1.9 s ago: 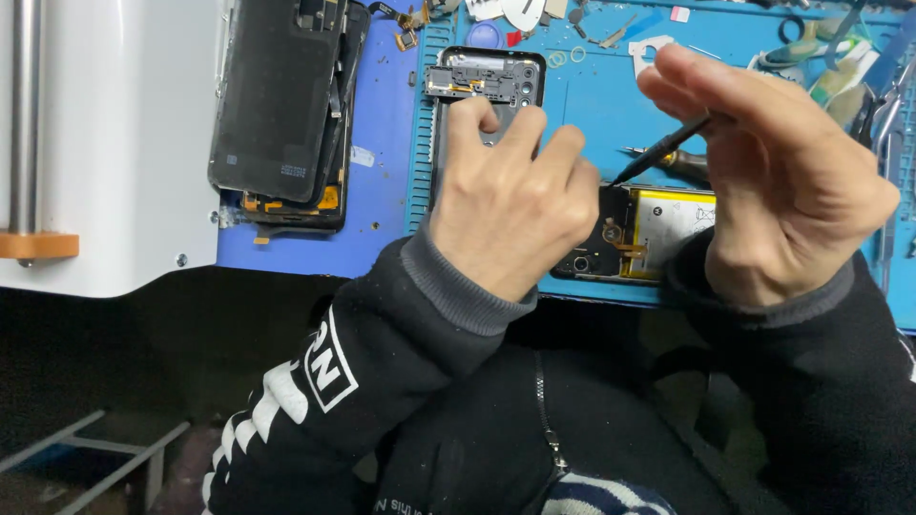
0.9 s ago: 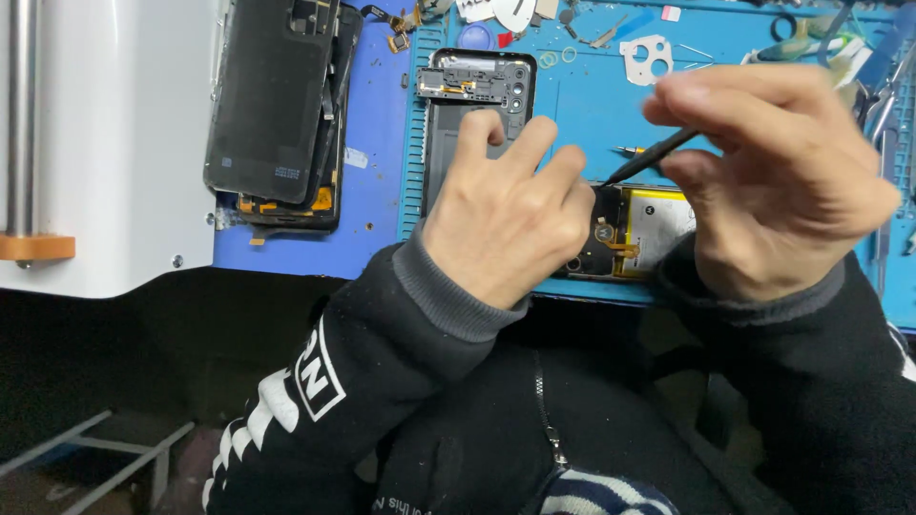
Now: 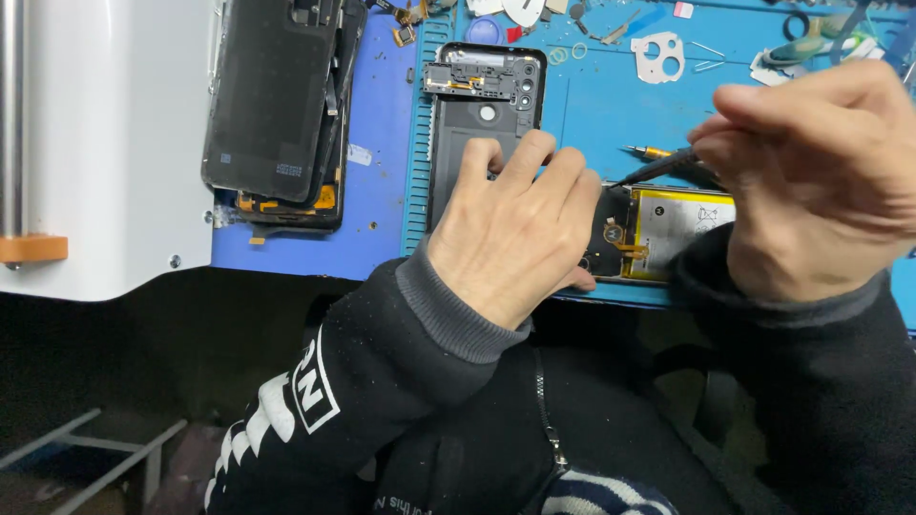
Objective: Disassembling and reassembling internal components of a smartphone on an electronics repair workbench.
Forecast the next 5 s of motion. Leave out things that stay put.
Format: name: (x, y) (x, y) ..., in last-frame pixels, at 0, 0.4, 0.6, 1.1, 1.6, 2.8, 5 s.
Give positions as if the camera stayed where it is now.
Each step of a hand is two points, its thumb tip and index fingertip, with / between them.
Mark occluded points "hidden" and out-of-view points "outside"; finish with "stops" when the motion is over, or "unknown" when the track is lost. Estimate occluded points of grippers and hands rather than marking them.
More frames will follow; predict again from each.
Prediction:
silver precision screwdriver: (687, 154) (701, 152) (725, 149) (686, 131) (720, 133) stops
brown-handled screwdriver: (690, 169) (690, 169) (690, 169) (690, 169) (690, 169) (701, 232) (777, 111)
left hand: (585, 282)/(578, 183) (587, 283)/(571, 189) (591, 281)/(572, 182) (592, 288)/(569, 183) (587, 294)/(561, 172) (618, 230)/(622, 172) (632, 279)/(617, 136)
right hand: (732, 148)/(742, 99) (736, 152)/(765, 102) (789, 166)/(822, 111) (737, 139)/(733, 115) (739, 205)/(744, 153) (742, 244)/(739, 204) outside

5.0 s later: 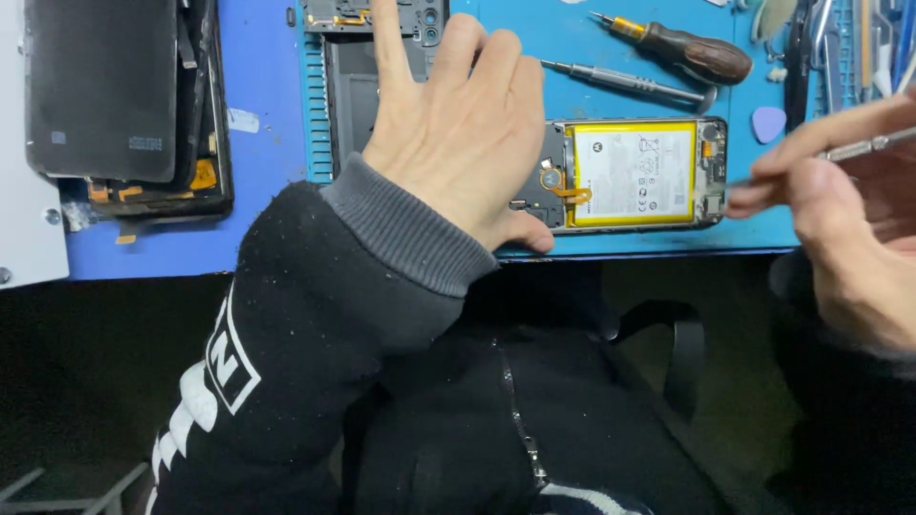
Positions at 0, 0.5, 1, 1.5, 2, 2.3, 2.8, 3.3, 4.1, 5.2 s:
metal pry spudger: (844, 152) (702, 70) (697, 103) (678, 30) (635, 25) (646, 17) (687, 17) (685, 10) (676, 11) hidden
black plastic motherboard cover: (541, 197) (541, 197) (541, 197) (541, 197) (564, 192) (560, 188) (554, 182) (485, 129) (351, 27) (417, 54)
left hand: (550, 237)/(502, 86) (545, 233)/(505, 107) (543, 230)/(499, 118) (552, 234)/(503, 116) (540, 214)/(534, 129) (531, 148)/(532, 100) (512, 188)/(521, 119) (507, 157)/(528, 98) (345, 83)/outside (521, 265)/(530, 247)
right hand: (821, 169)/(856, 126) (653, 81)/(675, 68) (643, 107)/(654, 86) (641, 59)/(660, 30) (617, 46)/outside (628, 43)/outside (637, 64)/outside (629, 55)/outside (621, 52)/(663, 1) (719, 173)/(719, 153)

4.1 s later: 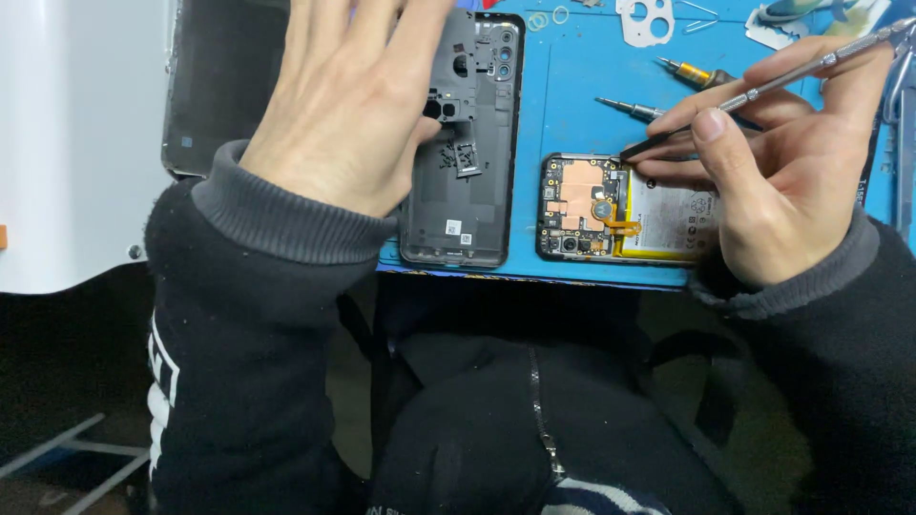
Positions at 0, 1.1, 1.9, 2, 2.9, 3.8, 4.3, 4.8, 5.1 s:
metal pry spudger: (773, 86) hidden (669, 294) (668, 293) (638, 291) (731, 283) (611, 129) (695, 229) (739, 282)
black plastic motherboard cover: (451, 72) (516, 98) stops
round fingerprint sensor with orange flex cable: (604, 213) (604, 213) (604, 213) (604, 213) (637, 222) (649, 212) (589, 162) (520, 104) (520, 104)
left hand: (429, 114)/outside (574, 309)/(587, 292) (570, 301)/(583, 289) (570, 303)/(582, 289) (566, 303)/(576, 291) (561, 316)/(579, 305) (559, 341)/(582, 337) (579, 322)/(603, 310) (598, 322)/(610, 316)
right hand: (708, 116)/(761, 74) (789, 242)/(791, 222) (680, 278)/(650, 232) (674, 279)/(648, 234) (670, 280)/(663, 240) (687, 258)/(682, 214) (562, 125)/(553, 104) unknown

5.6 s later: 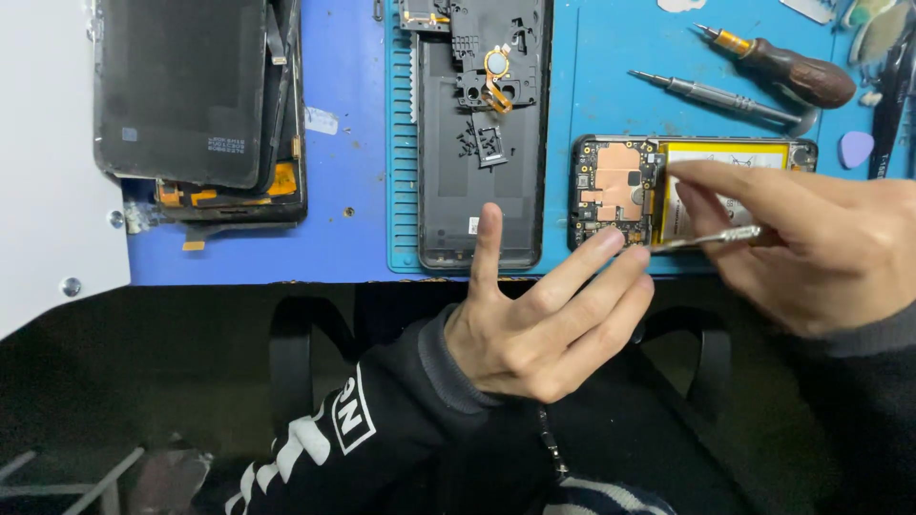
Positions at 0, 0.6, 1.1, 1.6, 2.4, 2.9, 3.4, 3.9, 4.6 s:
metal pry spudger: (751, 233) (691, 184) (626, 198) (914, 74) (890, 151) (881, 140) (863, 161) (898, 202) (914, 233)
left hand: (615, 303)/(637, 283) (608, 303)/(624, 282) (608, 309)/(628, 275) (639, 265)/(652, 204) (765, 331)/(787, 295) unknown
right hand: (686, 200)/(679, 153) (659, 196)/(666, 148) (644, 180)/(689, 175) (844, 134)/(853, 90) (866, 173)/(868, 141) (834, 159)/(849, 133) (834, 180)/(840, 156) (850, 211)/(862, 168) (715, 507)/outside

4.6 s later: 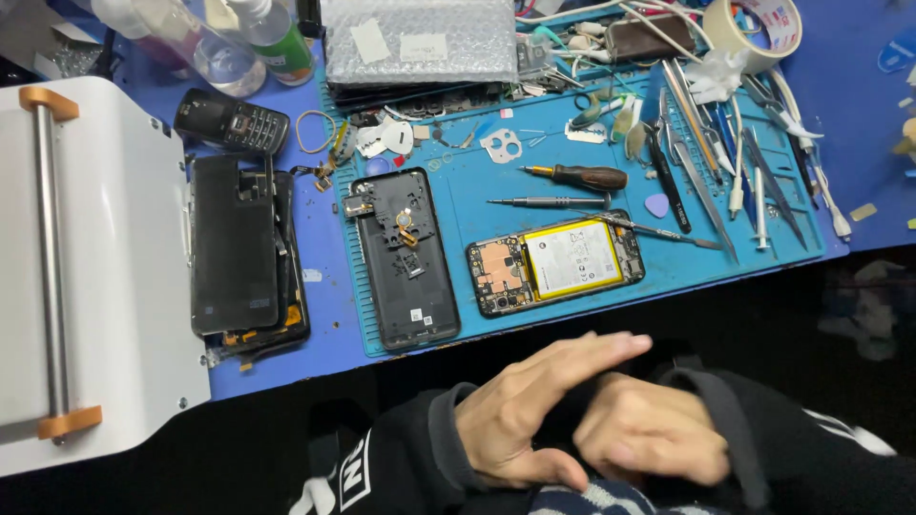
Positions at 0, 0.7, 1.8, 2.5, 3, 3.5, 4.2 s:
bubble wrap pouch with white labels: (419, 39) (419, 39) (419, 39) (428, 34) outside (612, 214) (606, 236)
orange striped pen: (684, 100) (684, 100) (684, 100) (707, 163) (716, 182) (731, 167) (701, 165)
left hand: (603, 477)/(619, 355) outside/(608, 475) (594, 442)/(622, 361) (487, 77)/(497, 9) (481, 31)/(496, 14) (555, 258)/(558, 266) (611, 305)/(577, 203)

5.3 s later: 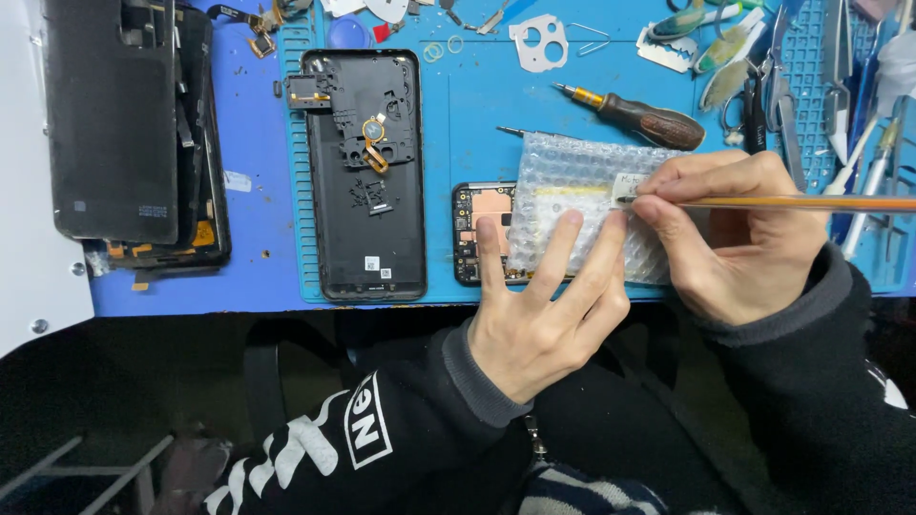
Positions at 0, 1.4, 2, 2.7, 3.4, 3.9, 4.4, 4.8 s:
orange striped pen: (773, 202) (778, 202) (784, 199) (790, 201) (788, 202) (789, 205) (791, 205) (845, 201)
right hand: (647, 204)/(686, 188) (659, 199)/(703, 185) (671, 203)/(719, 187) (677, 200)/(726, 186) (677, 200)/(725, 191) (676, 204)/(721, 191) (681, 203)/(725, 193) (753, 191)/(794, 183)

